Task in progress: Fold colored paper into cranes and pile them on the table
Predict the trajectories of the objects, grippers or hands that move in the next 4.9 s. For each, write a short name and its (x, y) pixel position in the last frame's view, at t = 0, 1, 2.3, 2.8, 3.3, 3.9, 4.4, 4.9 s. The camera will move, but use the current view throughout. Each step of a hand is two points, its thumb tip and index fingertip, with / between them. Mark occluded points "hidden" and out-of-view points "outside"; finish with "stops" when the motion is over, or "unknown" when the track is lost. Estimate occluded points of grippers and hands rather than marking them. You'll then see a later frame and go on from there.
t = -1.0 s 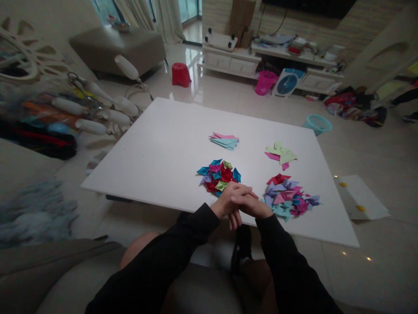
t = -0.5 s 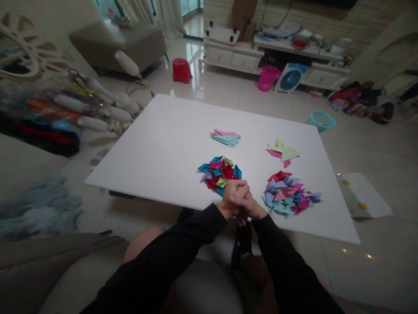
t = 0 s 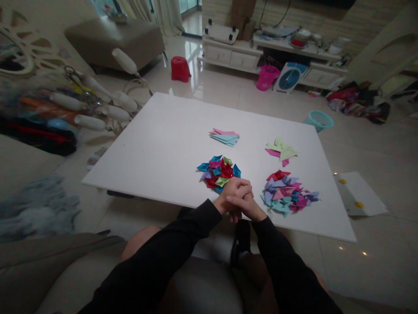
stack of pastel paper planes: (224, 137) (224, 137) (224, 137) (224, 137) (215, 136) (178, 130) (162, 131) (144, 131)
left hand: (251, 187)/(249, 196) (248, 200)/(251, 205) (191, 170)/(193, 166) (154, 152)/(148, 149) (169, 152)/(165, 149) (181, 160)/(180, 157) (181, 160)/(179, 158) (175, 165)/(178, 156)

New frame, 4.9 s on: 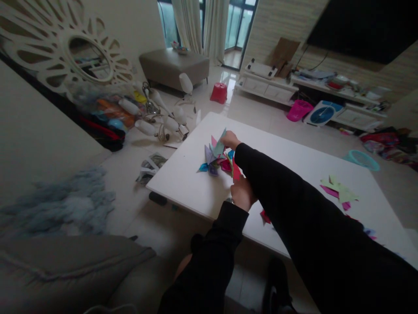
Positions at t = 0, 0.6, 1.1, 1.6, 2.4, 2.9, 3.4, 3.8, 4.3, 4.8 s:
bunch of multicolored origami boats: (265, 216) (265, 216) (265, 216) (265, 216) (248, 165) (217, 161) stops
stack of pastel paper planes: (216, 148) (206, 171) (202, 171) stops
pink paper plane: hidden (280, 168) (280, 168) (280, 168) (280, 168) (280, 168) (280, 168) (273, 164) (240, 164) (238, 165)
left hand: (254, 190)/(250, 179) (251, 195)/(250, 190) unknown
right hand: (218, 142)/(219, 140) (211, 160)/(211, 151) (224, 154)/(221, 146) (295, 223)/(292, 191) (245, 171)/(243, 167) (248, 156)/(248, 149) (262, 178)/(263, 174) (267, 164)/(269, 160) (235, 163)/(236, 163) (288, 227)/(287, 214)

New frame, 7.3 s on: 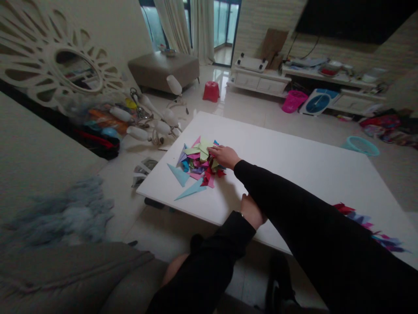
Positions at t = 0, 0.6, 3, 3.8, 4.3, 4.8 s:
bunch of pastel paper cranes: (366, 227) (366, 227) (214, 176) (203, 174) (201, 168) (209, 170)
purple paper crane: hidden hidden (273, 186) (251, 176) (229, 182) (229, 182)
left hand: (266, 207)/(269, 200) (273, 218)/(269, 214) (214, 173)/(199, 158) (217, 190)/(214, 186) (221, 171)/(221, 160) (202, 173)/(187, 170)
right hand: (214, 155)/(208, 149) (359, 218)/(363, 208) (261, 177)/(261, 172) (252, 170)/(254, 165) (225, 156)/(226, 149) (254, 168)/(253, 165)

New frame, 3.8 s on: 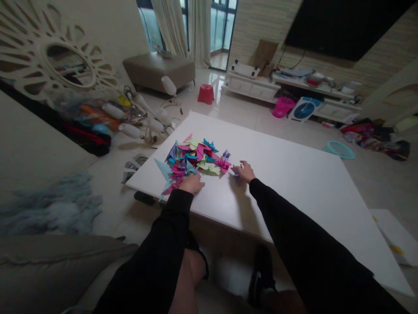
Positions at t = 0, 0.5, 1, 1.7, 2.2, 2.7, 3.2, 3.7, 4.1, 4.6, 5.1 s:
purple paper crane: (236, 172) (216, 176) stops
teal-blue origami boat: hidden hidden (217, 143) (217, 143) (217, 143) (216, 144) (216, 146) (276, 190) (280, 197) (282, 195) (271, 197)
left hand: (204, 183)/(201, 180) (206, 166)/(207, 155) (190, 167)/(176, 165) (233, 175)/(233, 173) (242, 204)/(243, 203) (247, 206)/(245, 205) (248, 209)/(247, 206) (246, 204)/(246, 201) (230, 188)/(227, 182) (278, 190)/(274, 189) (277, 194)/(270, 193)
right hand: (237, 166)/(239, 162) (213, 152)/(214, 147) (238, 164)/(238, 162) (226, 157)/(225, 160) (204, 143)/(205, 141) (204, 148)/(207, 151) (209, 143)/(209, 143) (274, 182)/(276, 179) (280, 193)/(277, 189) (280, 199)/(279, 190) (273, 202)/(264, 189)

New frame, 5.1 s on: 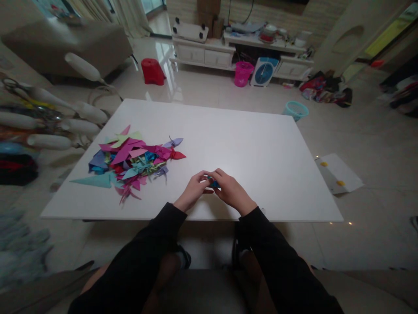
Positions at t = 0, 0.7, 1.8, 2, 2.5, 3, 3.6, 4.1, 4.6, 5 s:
left hand: (216, 178)/(214, 178) (212, 178)/(209, 176) (214, 182)/(212, 179) (210, 181)/(210, 175) (206, 179)/(208, 175) (207, 183)/(210, 182) (202, 179)/(205, 178) (175, 165)/(171, 160) (135, 161)/(129, 160) (141, 163)/(139, 161)
right hand: (217, 187)/(203, 177) (215, 181)/(214, 181) (214, 182)/(214, 185) (218, 180)/(218, 183) (219, 183)/(220, 185) (222, 185)/(222, 186) (218, 190)/(218, 190) (218, 188)/(218, 187) (219, 185)/(219, 185) (220, 183)/(220, 184)

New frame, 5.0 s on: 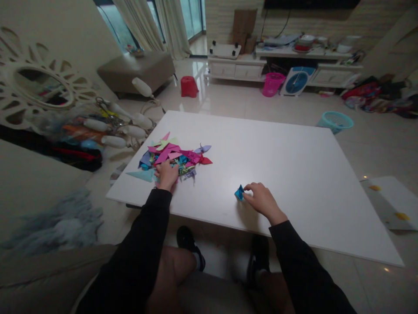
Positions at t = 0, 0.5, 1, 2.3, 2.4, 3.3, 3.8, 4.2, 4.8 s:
teal-blue origami boat: (240, 193) (240, 192) (240, 193) (244, 194) (244, 194) (241, 193) (243, 198) (244, 202) (243, 202)
light green origami boat: hidden hidden hidden (238, 192) (238, 192) (250, 189) (251, 191) (248, 195) (248, 195)
right hand: (244, 192)/(244, 192) (245, 193)/(244, 192) (244, 193)/(243, 193) (243, 192)/(237, 191) (242, 193)/(237, 192) (253, 187)/(253, 191) (255, 189)/(255, 193) (252, 193)/(252, 195) (253, 190)/(251, 189)

